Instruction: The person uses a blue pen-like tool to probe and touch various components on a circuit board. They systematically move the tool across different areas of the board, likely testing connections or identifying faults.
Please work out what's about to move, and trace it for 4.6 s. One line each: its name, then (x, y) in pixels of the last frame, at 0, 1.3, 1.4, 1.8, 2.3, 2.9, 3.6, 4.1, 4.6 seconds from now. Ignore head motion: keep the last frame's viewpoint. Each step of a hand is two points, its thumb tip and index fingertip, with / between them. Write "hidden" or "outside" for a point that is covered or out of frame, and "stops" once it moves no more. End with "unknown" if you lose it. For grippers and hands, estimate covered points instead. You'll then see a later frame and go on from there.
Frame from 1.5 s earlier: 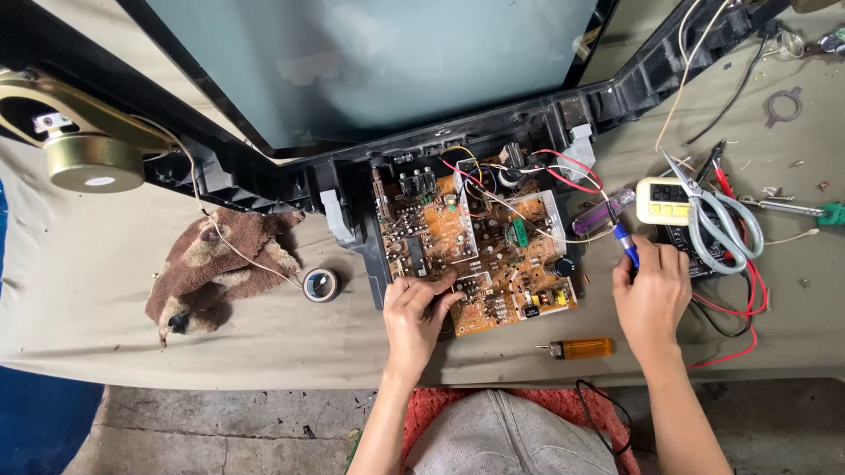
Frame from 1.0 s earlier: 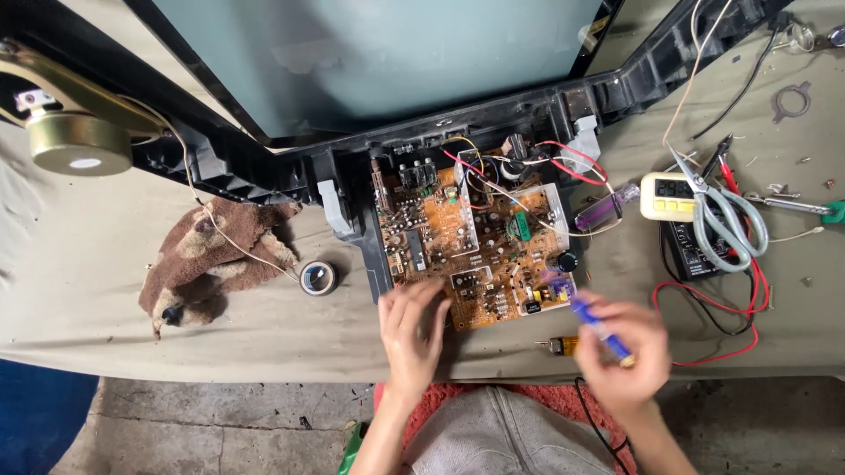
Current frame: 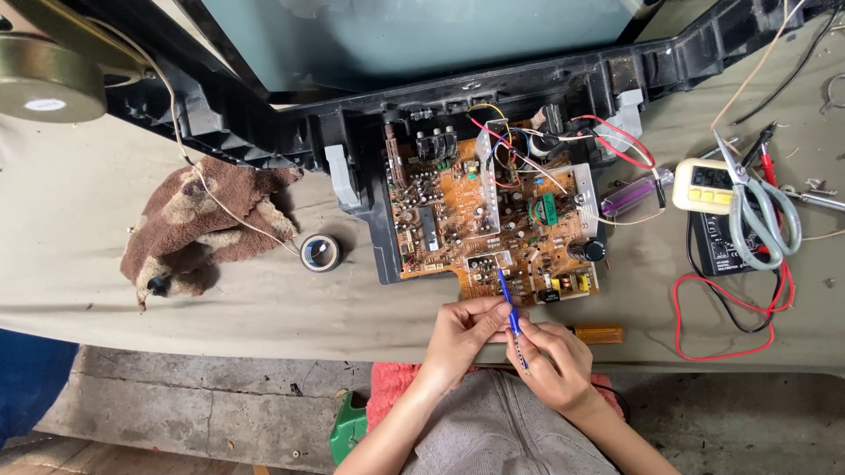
blue pen-like tool: (514, 318) (514, 317) (514, 319) (516, 317) (514, 316) (514, 311) (507, 313) (502, 309) (502, 301)
left hand: (507, 313)/(516, 303) (509, 314)/(511, 301) (510, 316)/(513, 302) (510, 313)/(510, 297) (507, 310)/(510, 300) (466, 274)/(465, 248) (462, 271)/(463, 253) stops
right hand: (508, 331)/(524, 343) (506, 336)/(528, 352) (507, 337)/(524, 352) (509, 332)/(509, 350) (523, 331)/(502, 346) (523, 332)/(508, 338) (508, 334)/(497, 343) (483, 314)/(509, 343) (495, 304)/(513, 338)

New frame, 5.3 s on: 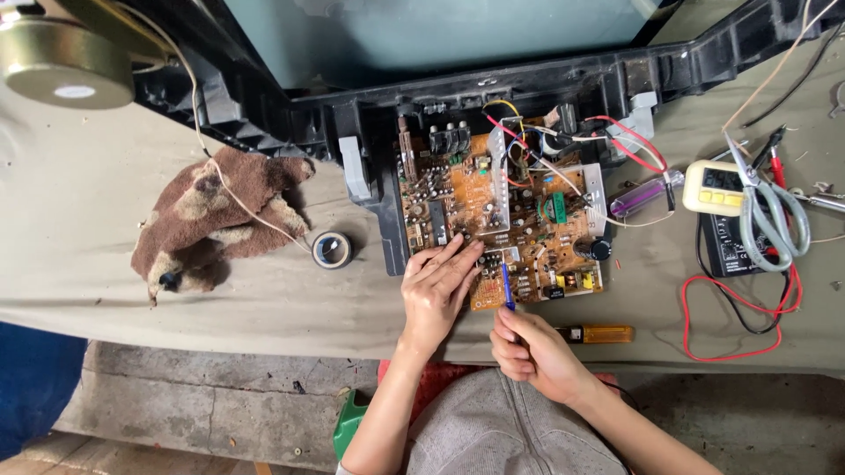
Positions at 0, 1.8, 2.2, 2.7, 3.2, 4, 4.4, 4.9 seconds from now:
blue pen-like tool: (511, 305) (504, 301) (501, 297) (502, 298) (531, 325) (566, 356) (585, 365) (542, 344)
left hand: (478, 263)/(479, 247) (480, 267)/(481, 249) (479, 267)/(482, 249) (480, 268)/(483, 250) (479, 271)/(482, 252) (473, 270)/(474, 252) (476, 269)/(474, 249) (476, 281)/(474, 274)
right hand: (500, 314)/(510, 342) (498, 301)/(491, 331) (503, 293)/(510, 334) (502, 294)/(506, 332) (528, 331)/(516, 350) (563, 419)/(540, 338) (551, 397)/(563, 367) (516, 334)/(522, 321)

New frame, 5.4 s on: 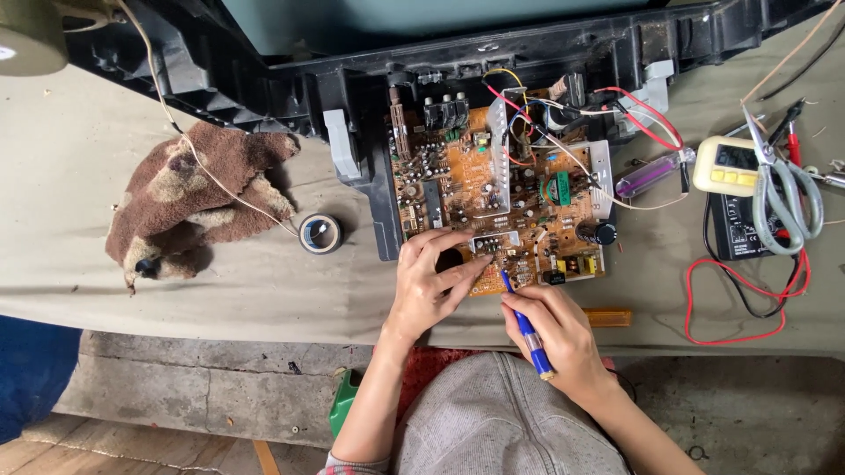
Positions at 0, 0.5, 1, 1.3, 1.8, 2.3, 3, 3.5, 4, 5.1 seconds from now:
blue pen-like tool: (524, 325) (529, 314) (524, 309) (529, 309) (525, 302) (522, 303) (515, 305) (515, 308) (512, 307) (559, 280)
left hand: (475, 266)/(489, 259) (479, 266)/(486, 253) (479, 267)/(489, 254) (478, 267)/(488, 256) (477, 267)/(486, 256) (477, 267)/(486, 256) (476, 268)/(484, 257) (476, 269)/(484, 259) (475, 267)/(482, 258) (497, 257)/(494, 256)
right hand: (505, 311)/(508, 300) (509, 300)/(511, 285) (508, 291)/(502, 284) (513, 292)/(507, 283) (509, 285)/(501, 277) (506, 285)/(501, 278) (499, 290)/(492, 282) (498, 291)/(491, 285) (496, 290)/(490, 283) (536, 269)/(528, 269)

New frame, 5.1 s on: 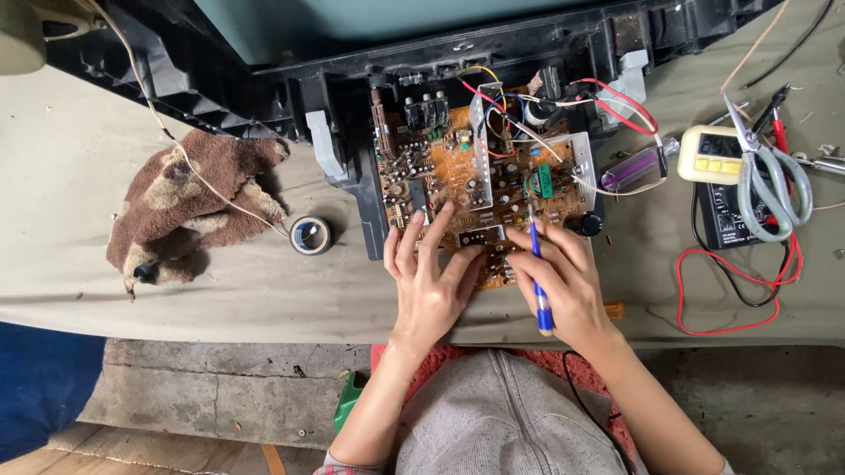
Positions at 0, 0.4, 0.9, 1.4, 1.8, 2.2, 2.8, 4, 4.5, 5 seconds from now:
blue pen-like tool: (539, 272) (530, 256) (526, 256) (526, 256) (525, 255) (539, 256) (551, 297) stops
left hand: (479, 251)/(475, 250) (482, 246)/(470, 258) (484, 249)/(472, 255) (495, 247)/(486, 247) (491, 248)/(484, 247) (511, 273)/(493, 258) (515, 279)/(504, 278) (511, 279)/(500, 276) (509, 280)/(499, 276) (505, 283)/(495, 283)
right hand: (517, 262)/(508, 261) (507, 244)/(508, 251) (506, 241)/(504, 249) (505, 242)/(504, 250) (506, 242)/(505, 251) (516, 255)/(510, 257) (523, 282)/(527, 292) stops

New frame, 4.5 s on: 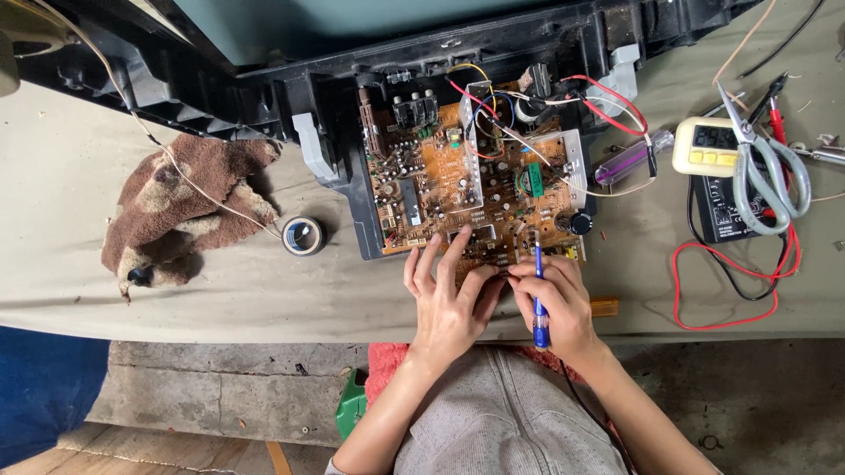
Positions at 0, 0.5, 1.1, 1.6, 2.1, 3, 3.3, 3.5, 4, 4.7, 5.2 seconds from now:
left hand: (500, 279)/(489, 275) (496, 282)/(485, 282) (484, 281)/(476, 278) (483, 279)/(478, 280) (485, 278)/(478, 284) (481, 276)/(475, 277) (488, 279)/(477, 279) (487, 278)/(477, 278) (485, 277)/(476, 278) (478, 271)/(473, 275) (483, 276)/(475, 278)

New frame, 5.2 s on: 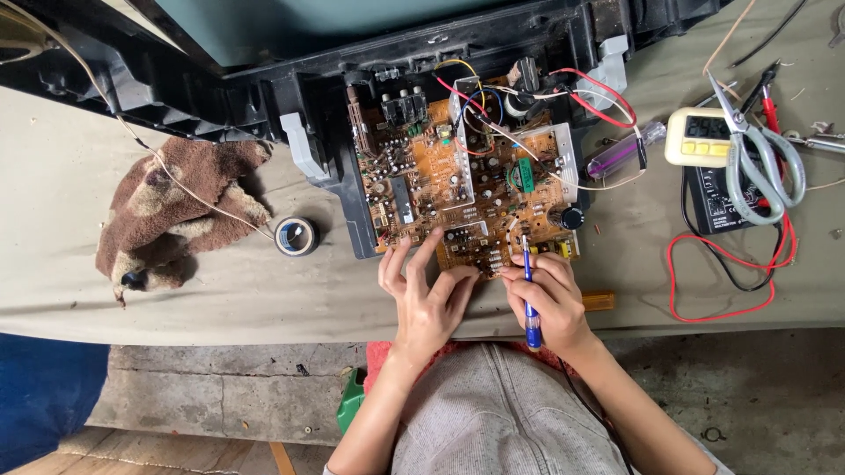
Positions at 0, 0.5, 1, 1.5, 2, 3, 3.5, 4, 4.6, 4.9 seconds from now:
left hand: (476, 272)/(468, 274) (481, 274)/(472, 277) (506, 292)/(480, 248) (505, 293)/(480, 254) (501, 288)/(477, 253) (495, 285)/(476, 263) (503, 284)/(483, 251) (499, 280)/(486, 263) (497, 279)/(491, 279) (496, 276)/(492, 276)

